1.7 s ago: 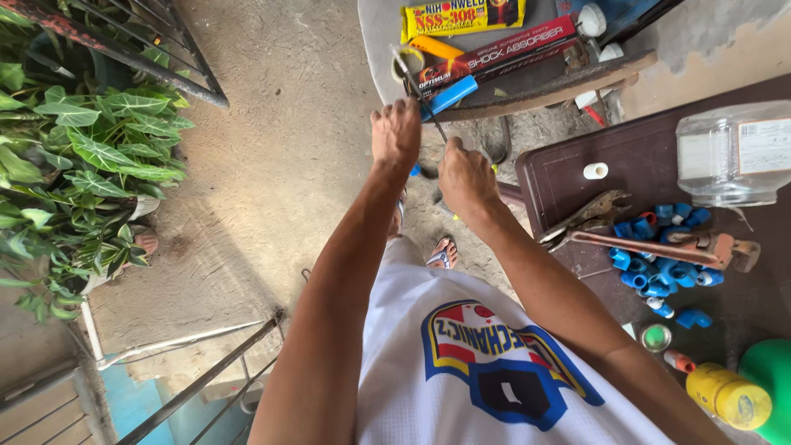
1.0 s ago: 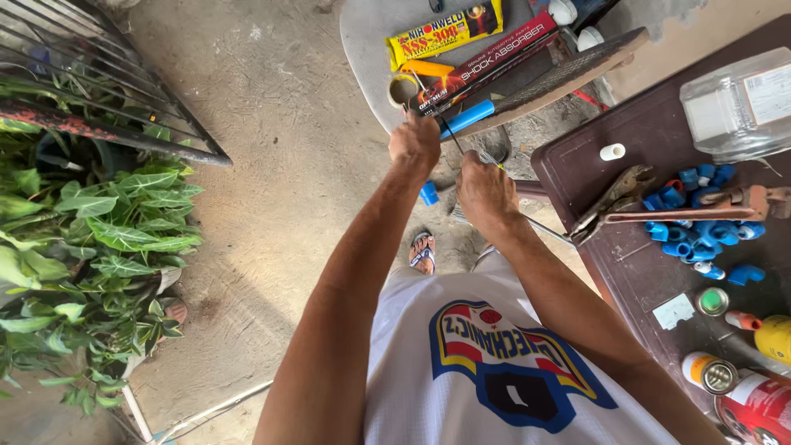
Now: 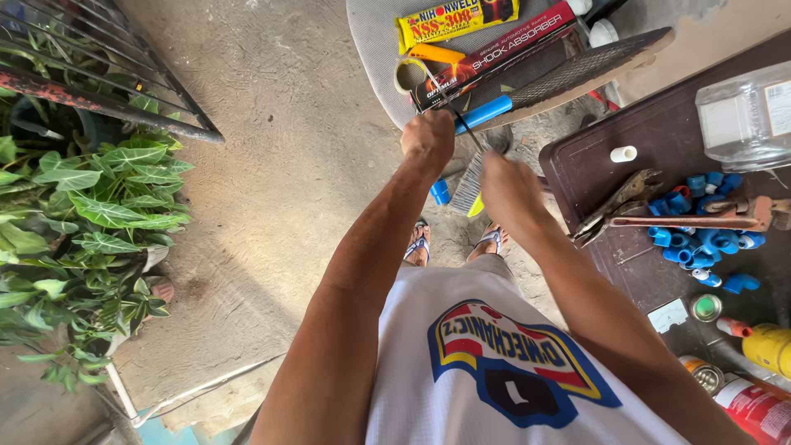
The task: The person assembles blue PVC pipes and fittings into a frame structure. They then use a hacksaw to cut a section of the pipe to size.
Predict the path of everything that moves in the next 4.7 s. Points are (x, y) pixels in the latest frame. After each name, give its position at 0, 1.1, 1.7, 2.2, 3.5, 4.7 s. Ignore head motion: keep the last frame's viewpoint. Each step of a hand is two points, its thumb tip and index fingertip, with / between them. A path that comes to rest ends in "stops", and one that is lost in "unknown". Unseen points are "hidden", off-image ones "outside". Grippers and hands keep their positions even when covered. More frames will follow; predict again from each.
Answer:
hacksaw blade: (465, 125) (457, 114) (452, 109) (450, 104) (454, 118) (474, 136)
right hand: (487, 170)/(489, 173) (475, 156)/(480, 154) (470, 146)/(471, 141) (474, 149)/(474, 149) (478, 158)/(484, 163) (499, 176)/(506, 180)

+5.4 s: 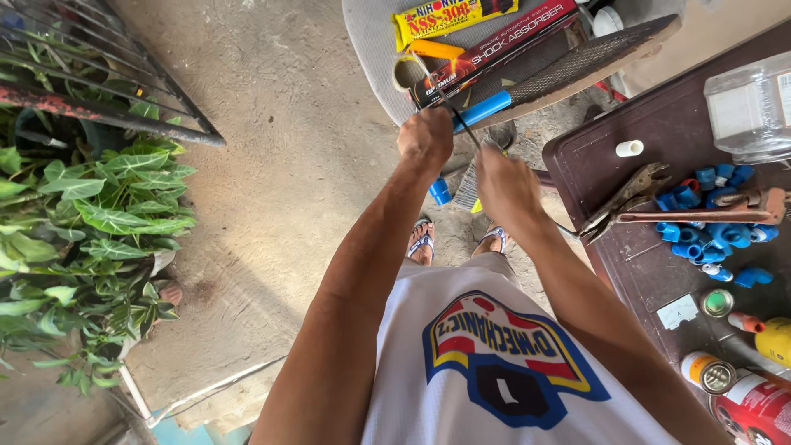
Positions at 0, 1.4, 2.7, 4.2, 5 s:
hacksaw blade: (461, 122) (458, 118) (452, 111) (448, 109) (453, 118)
right hand: (478, 159)/(485, 169) (479, 159)/(484, 164) (472, 149)/(476, 155) (467, 139)/(469, 140) (470, 153)/(472, 154)

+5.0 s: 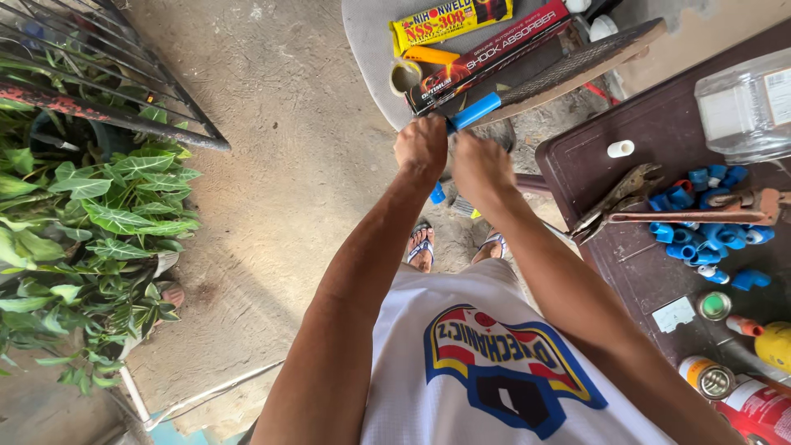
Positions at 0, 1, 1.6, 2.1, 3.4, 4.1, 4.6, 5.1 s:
hacksaw blade: (445, 116) (464, 139) (443, 110) (441, 109) (461, 133) (451, 119) (466, 139) (461, 129)
right hand: (461, 151)/(463, 152) (486, 186)/(493, 192) (466, 150)/(469, 141) (459, 141)/(463, 136) (488, 179)/(492, 179) (477, 160)/(477, 158) (499, 198)/(505, 201) (482, 167)/(488, 170)

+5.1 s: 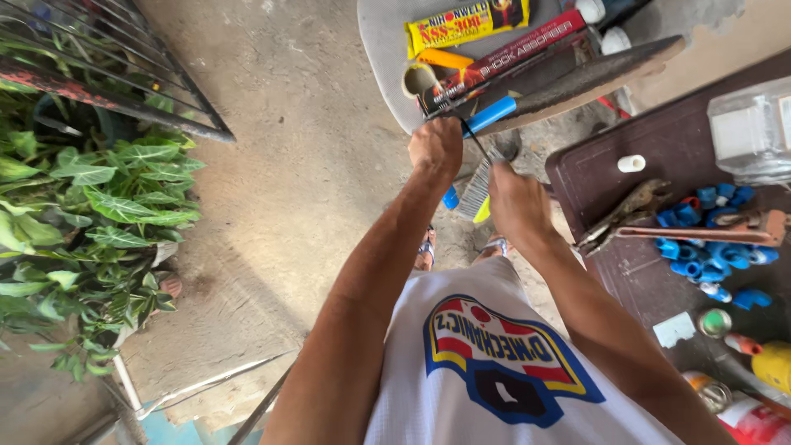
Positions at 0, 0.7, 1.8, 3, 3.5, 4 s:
hacksaw blade: (473, 138) (478, 149) (465, 133) (462, 126) (466, 135) (473, 143)
right hand: (493, 178)/(498, 180) (502, 198)/(503, 198) (481, 170)/(482, 166) (474, 157)/(478, 160) (479, 176)/(481, 175) (493, 200)/(498, 197)

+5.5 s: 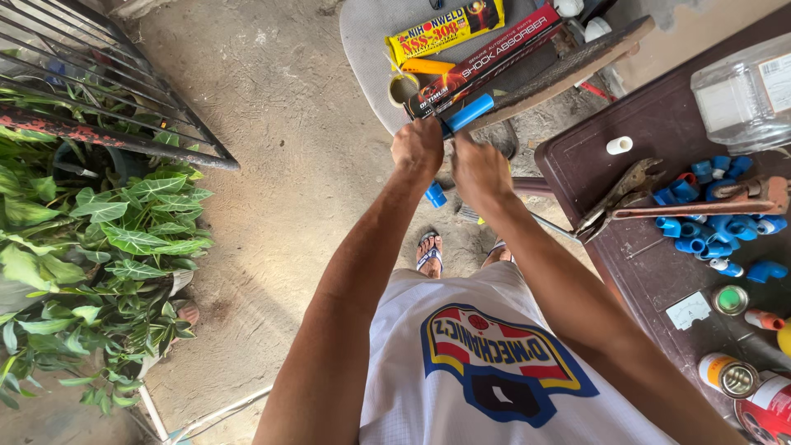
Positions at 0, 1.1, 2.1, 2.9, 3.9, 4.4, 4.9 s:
hacksaw blade: (444, 122) (443, 119) (461, 142) (443, 120) (458, 140) (459, 143) (453, 136)
right hand: (460, 152)/(461, 149) (458, 154)/(463, 157) (491, 194)/(493, 193) (462, 156)/(462, 149) (480, 189)/(483, 189) (485, 195)/(487, 192) (474, 178)/(476, 179)

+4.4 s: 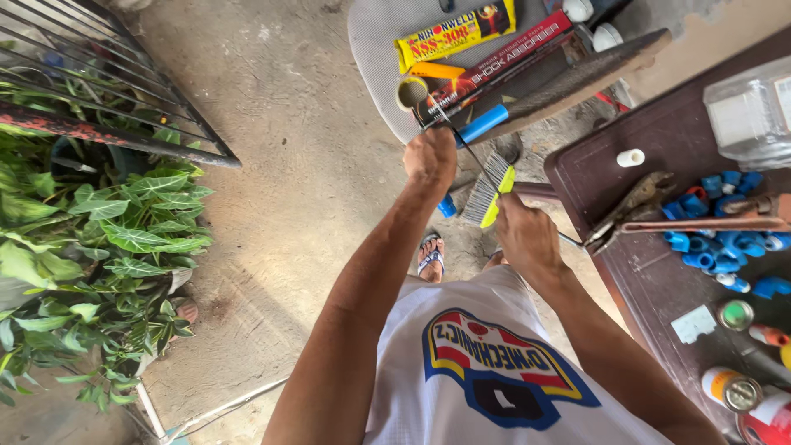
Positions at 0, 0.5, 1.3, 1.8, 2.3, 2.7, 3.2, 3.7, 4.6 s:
hacksaw blade: (471, 152) (465, 145) (464, 148) (453, 129) (451, 129) (477, 159) (468, 148) (459, 139) (467, 148)
right hand: (496, 205)/(498, 202) (485, 188)/(487, 188) (487, 195)/(492, 194) (473, 168)/(477, 161) (474, 166)/(475, 160) (505, 212)/(508, 205) (496, 194)/(499, 197) (483, 180)/(484, 182) (490, 194)/(491, 189)

